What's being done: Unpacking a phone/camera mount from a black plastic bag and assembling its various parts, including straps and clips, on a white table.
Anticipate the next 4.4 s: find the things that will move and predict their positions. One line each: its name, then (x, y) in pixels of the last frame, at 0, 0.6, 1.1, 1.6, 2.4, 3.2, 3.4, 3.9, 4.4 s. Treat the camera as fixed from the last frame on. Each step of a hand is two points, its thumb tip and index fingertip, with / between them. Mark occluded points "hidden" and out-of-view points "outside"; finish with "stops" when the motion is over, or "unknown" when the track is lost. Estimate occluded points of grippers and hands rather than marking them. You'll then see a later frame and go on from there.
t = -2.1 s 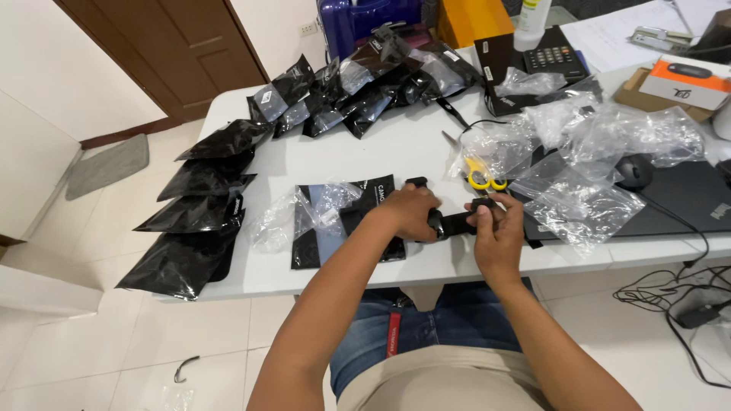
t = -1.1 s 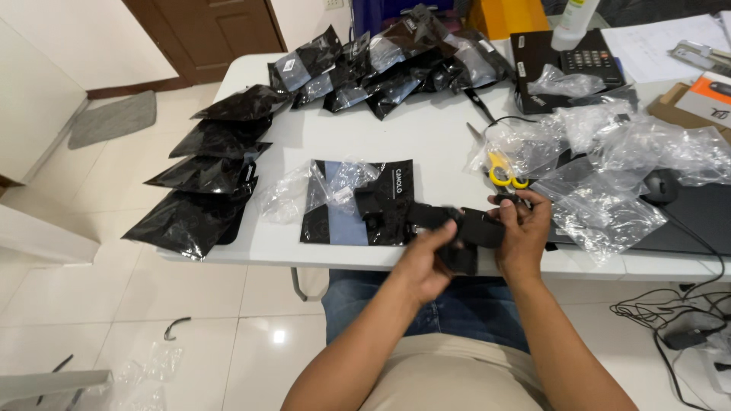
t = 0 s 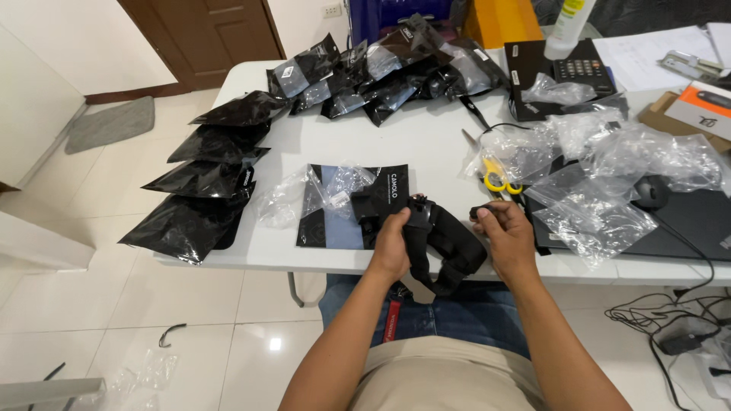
black head strap with mount base: (440, 245) (438, 244) (429, 243) (430, 245) (446, 246) (435, 242) (439, 245) (440, 241) (433, 228)
small black mount adapter: (479, 213) (481, 210) (489, 208) (449, 208) (459, 201) (474, 202) (472, 200) (468, 209) (464, 216)
left hand: (407, 212)/(415, 215) (405, 203)/(419, 208) (396, 206)/(420, 198) (399, 211)/(423, 199) (434, 204)/(428, 217) (444, 219)/(449, 201) (444, 213)/(452, 205) (454, 225)/(455, 206) (457, 239)/(454, 210)
right hand: (482, 209)/(482, 208) (483, 210)/(490, 209) (488, 209)/(482, 203) (444, 215)/(438, 199) (464, 197)/(455, 185) (485, 198)/(476, 179) (485, 200)/(474, 184) (479, 205)/(468, 189) (476, 215)/(470, 198)

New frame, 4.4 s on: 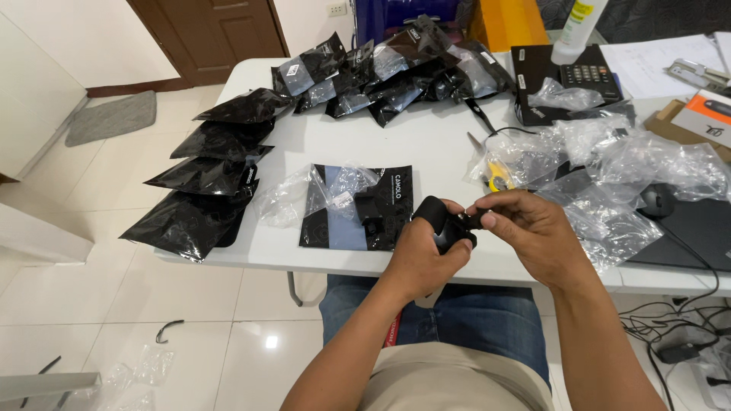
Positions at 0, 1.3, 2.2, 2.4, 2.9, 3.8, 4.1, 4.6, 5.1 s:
black head strap with mount base: (441, 231) (421, 261) (412, 272) (416, 268) (426, 272) (433, 296) (438, 288) (435, 272) (438, 276)
small black mount adapter: (472, 219) (417, 208) (398, 223) (406, 226) (431, 218) (450, 234) stops
black thumb screw: hidden hidden hidden hidden (491, 217) (494, 251) (480, 261) (483, 257) (475, 258)
left hand: (465, 242)/(461, 213) (407, 214)/(432, 214) (389, 230)/(413, 231) (400, 231)/(420, 229) (421, 222)/(446, 234) (435, 240)/(457, 251) (443, 243)/(458, 250) (444, 255)/(458, 238) (443, 252)/(459, 240)
right hand: (484, 219)/(479, 202) (472, 215)/(468, 206) (451, 251)/(439, 240) (426, 280)/(421, 264) (494, 230)/(500, 231) (497, 254)/(512, 242) (481, 280)/(496, 264) (480, 266)/(496, 254) (476, 285)/(490, 249)

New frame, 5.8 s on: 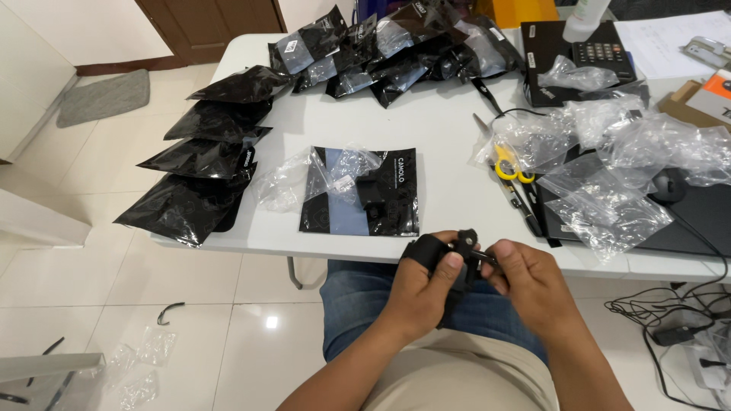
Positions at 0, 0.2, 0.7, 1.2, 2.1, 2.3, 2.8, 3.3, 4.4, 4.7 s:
black head strap with mount base: (448, 269) (446, 269) (451, 272) (468, 257) (448, 298) (449, 301) (452, 310) (446, 304) (446, 311) (439, 304)
small black mount adapter: (467, 240) (463, 235) (468, 238) (494, 241) (454, 251) (458, 255) (465, 262) (453, 251) (457, 266) (456, 265)
black thumb screw: (487, 257) (480, 254) (485, 257) (513, 248) (473, 266) (478, 271) (485, 275) (475, 265) (477, 276) (474, 275)
left hand: (458, 253)/(465, 237) (454, 249)/(465, 237) (461, 252)/(469, 238) (436, 287)/(430, 265) (463, 277)/(460, 258) (464, 279)/(461, 261) (470, 289)/(470, 269) (461, 269)/(459, 263) (460, 285)/(458, 274) (458, 278)/(458, 267)
right hand: (501, 241)/(486, 277) (489, 263)/(489, 249) (485, 264)/(488, 264) (529, 235)/(510, 266) (480, 275)/(487, 265) (487, 277)/(486, 257) (499, 263)/(497, 295) (477, 276)/(480, 268) (485, 280)/(478, 291) (487, 270)/(475, 291)

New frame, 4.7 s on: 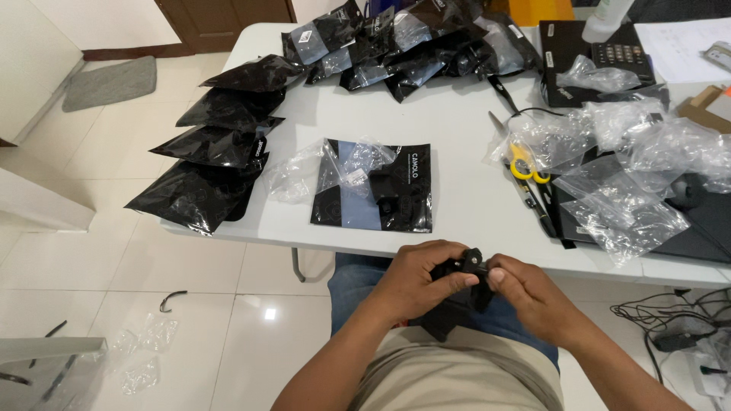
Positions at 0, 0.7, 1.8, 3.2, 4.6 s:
black head strap with mount base: (451, 299) (389, 285) (439, 287) (441, 299) (442, 305)
small black mount adapter: (472, 260) (375, 240) (449, 258) (455, 265) (445, 268)
black thumb screw: (487, 272) (392, 241) hidden hidden hidden
black phone clamp: (383, 185) (395, 185) (490, 265) (495, 282) (475, 282)
left hand: (474, 273)/(474, 263) (396, 253)/(395, 235) (443, 262)/(444, 253) (447, 265)/(450, 263) (438, 242)/(448, 254)
right hand: (500, 268)/(486, 288) (396, 192)/(398, 180) (498, 286)/(494, 267) (536, 286)/(506, 314) (495, 309)/(499, 244)

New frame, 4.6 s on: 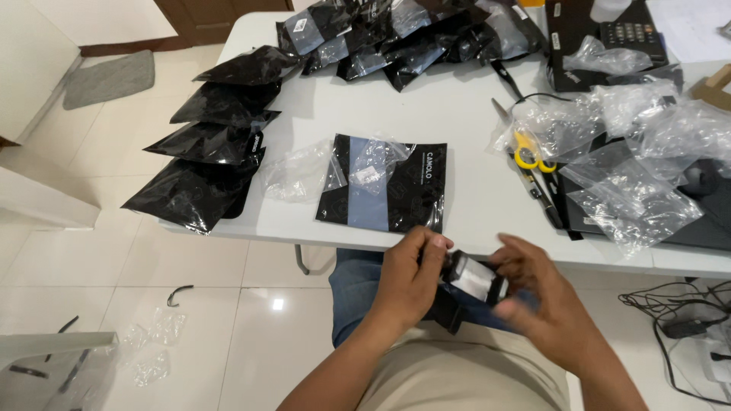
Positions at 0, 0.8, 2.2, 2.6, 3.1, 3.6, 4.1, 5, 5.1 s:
black head strap with mount base: (443, 304) (444, 302) (458, 279) (456, 268) (454, 260) (459, 267) (464, 280) (496, 314) (491, 311)
small black mount adapter: (445, 265) hidden (472, 228) (469, 224) (466, 218) hidden hidden hidden hidden
black phone clamp: (476, 280) (478, 248) (485, 197) (429, 189) (430, 183) (437, 196) (446, 214) (467, 259) (465, 267)
left hand: (438, 239)/(449, 250) (437, 224)/(436, 253) (421, 193)/(441, 201) (446, 200)/(466, 176) (436, 184)/(472, 183) (448, 210)/(473, 202) (469, 234)/(479, 225) (501, 292)/(497, 240) (501, 303)/(493, 244)
right hand: (498, 308)/(501, 239) (489, 278)/(493, 237) (488, 206)/(486, 204) (484, 216)/(481, 182) (495, 229)/(493, 211) (482, 234)/(487, 218) (489, 248)/(486, 248) (526, 284)/(507, 264) (527, 293)/(505, 271)

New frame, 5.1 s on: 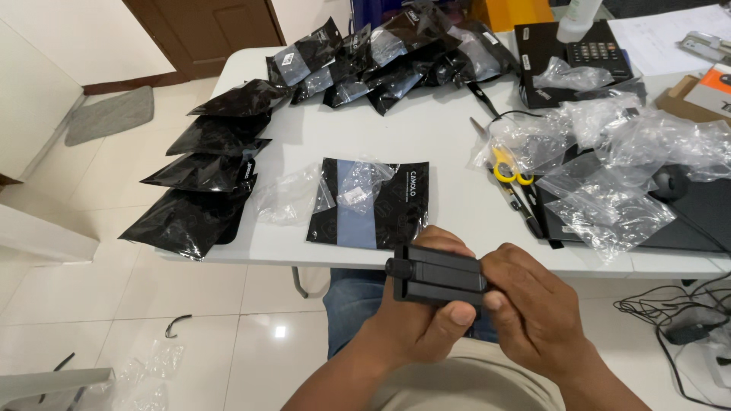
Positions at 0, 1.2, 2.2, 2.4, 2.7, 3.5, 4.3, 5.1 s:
black head strap with mount base: (465, 317) (447, 304) (466, 253) (484, 225) (460, 208) (423, 196) (483, 227) (448, 238)
small black mount adapter: hidden (443, 255) (465, 202) (487, 154) (478, 167) hidden hidden hidden
black phone clamp: (437, 276) (439, 223) (483, 165) (508, 114) (493, 139) (464, 143) (486, 170) (464, 168)
left hand: (466, 308)/(462, 253) (447, 228)/(446, 232) (429, 208)/(452, 209) (439, 259)/(452, 256) (415, 240)/(418, 204) (464, 152)/(467, 147) (453, 165)/(473, 145) (452, 185)/(464, 144)
right hand: (495, 298)/(478, 279) (469, 254)/(445, 257) (477, 197)/(470, 198) (502, 146)/(493, 154) (478, 150)/(476, 181) (483, 198)/(498, 154) (483, 185)/(484, 150) (491, 177)/(481, 152)

